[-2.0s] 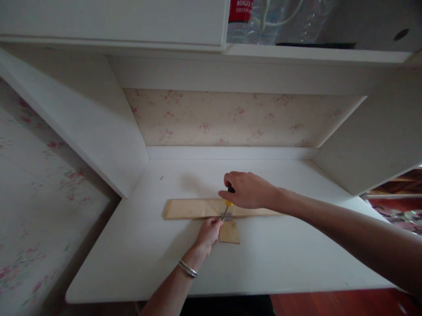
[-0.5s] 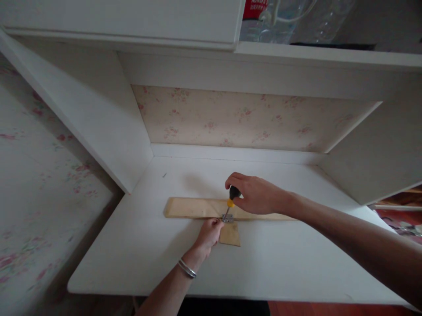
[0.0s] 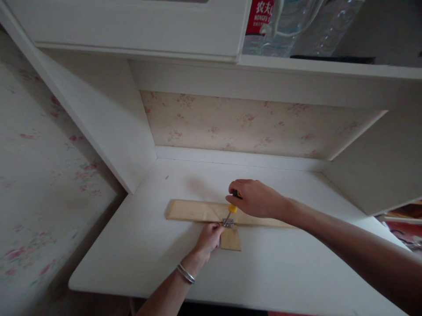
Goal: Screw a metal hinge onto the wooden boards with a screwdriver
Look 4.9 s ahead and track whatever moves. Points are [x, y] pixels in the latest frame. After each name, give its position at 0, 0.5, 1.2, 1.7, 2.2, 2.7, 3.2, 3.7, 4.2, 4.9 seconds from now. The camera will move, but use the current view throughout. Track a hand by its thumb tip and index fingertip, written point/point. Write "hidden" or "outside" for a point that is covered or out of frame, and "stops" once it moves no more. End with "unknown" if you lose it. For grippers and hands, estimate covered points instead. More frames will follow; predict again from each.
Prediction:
right hand: [233, 197]/[232, 196] [236, 201]/[229, 194] [236, 203]/[231, 196] [236, 198]/[231, 189] [232, 199]/[233, 189] [237, 198]/[231, 191] [234, 201]/[232, 195] [237, 202]/[229, 195] [235, 199]/[233, 193] [238, 204]/[229, 192]

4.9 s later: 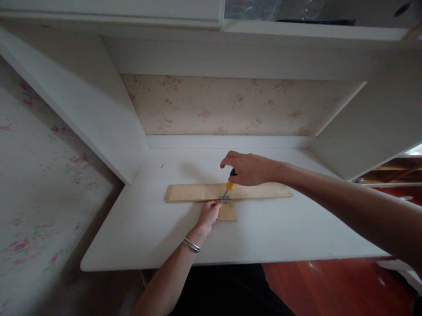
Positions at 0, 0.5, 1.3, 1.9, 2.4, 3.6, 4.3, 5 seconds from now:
right hand: [232, 177]/[222, 169] [230, 176]/[221, 168] [228, 177]/[227, 175] [230, 178]/[225, 172] [229, 174]/[226, 172] [231, 172]/[229, 169] [230, 170]/[226, 164] [235, 172]/[232, 166]

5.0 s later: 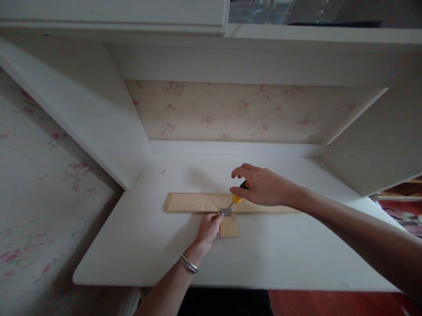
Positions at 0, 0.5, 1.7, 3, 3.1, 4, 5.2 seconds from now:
right hand: [237, 188]/[234, 180] [256, 198]/[244, 197] [242, 192]/[247, 191] [233, 191]/[233, 183] [229, 190]/[236, 184] [229, 190]/[237, 183] [235, 187]/[231, 179]

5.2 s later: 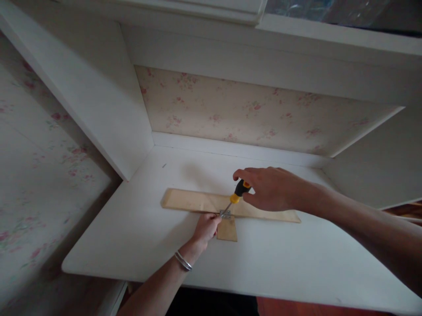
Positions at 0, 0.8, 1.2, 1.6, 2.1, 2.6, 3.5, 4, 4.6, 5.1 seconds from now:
yellow and black screwdriver: [235, 197] [234, 194] [252, 189] [244, 212] [221, 203] [216, 206] [261, 217] [252, 221] [267, 227] [277, 237]
left hand: [221, 219]/[220, 226] [221, 218]/[221, 225] [221, 218]/[220, 225] [222, 217]/[221, 224] [221, 217]/[220, 224] [221, 216]/[220, 225] [218, 223]/[217, 219] [234, 230]/[235, 236] [200, 195]/[199, 197] [161, 172]/[160, 173]
right hand: [241, 192]/[236, 182] [254, 188]/[242, 191] [268, 199]/[262, 195] [240, 224]/[240, 223] [225, 213]/[227, 210] [224, 214]/[221, 211] [246, 222]/[252, 225] [238, 226]/[242, 229] [255, 227]/[254, 233] [265, 236]/[265, 240]

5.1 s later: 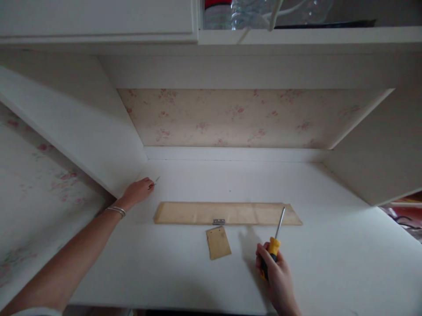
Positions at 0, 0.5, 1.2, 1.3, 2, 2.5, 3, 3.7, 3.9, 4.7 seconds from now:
yellow and black screwdriver: [274, 246] [275, 245] [275, 243] [276, 244] [274, 244] [252, 226] [255, 225] [229, 211] [226, 210] [215, 206]
left hand: [153, 186]/[153, 188] [151, 180]/[153, 181] [154, 183]/[155, 180] [155, 182]/[156, 180] [155, 182]/[156, 181] [195, 242]/[196, 239] [211, 233]/[211, 226] [212, 231]/[212, 229] [214, 228]/[212, 228] [215, 228]/[211, 228]
right hand: [260, 245]/[262, 249] [262, 244]/[264, 247] [263, 244]/[264, 245] [264, 245]/[265, 246] [262, 246]/[264, 246] [253, 244]/[258, 228] [267, 220]/[269, 214] [232, 202]/[236, 197] unknown

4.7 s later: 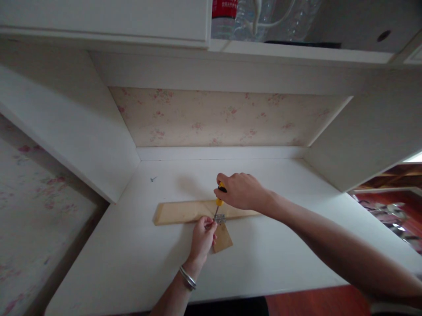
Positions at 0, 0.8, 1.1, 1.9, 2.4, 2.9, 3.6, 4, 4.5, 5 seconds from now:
right hand: [219, 189]/[223, 185] [211, 193]/[220, 184] [216, 192]/[216, 185] [215, 196]/[213, 184] [211, 190]/[219, 183] [219, 195]/[215, 188] [218, 190]/[213, 188] [220, 193]/[210, 190] [217, 195]/[211, 192] [210, 192]/[210, 186]

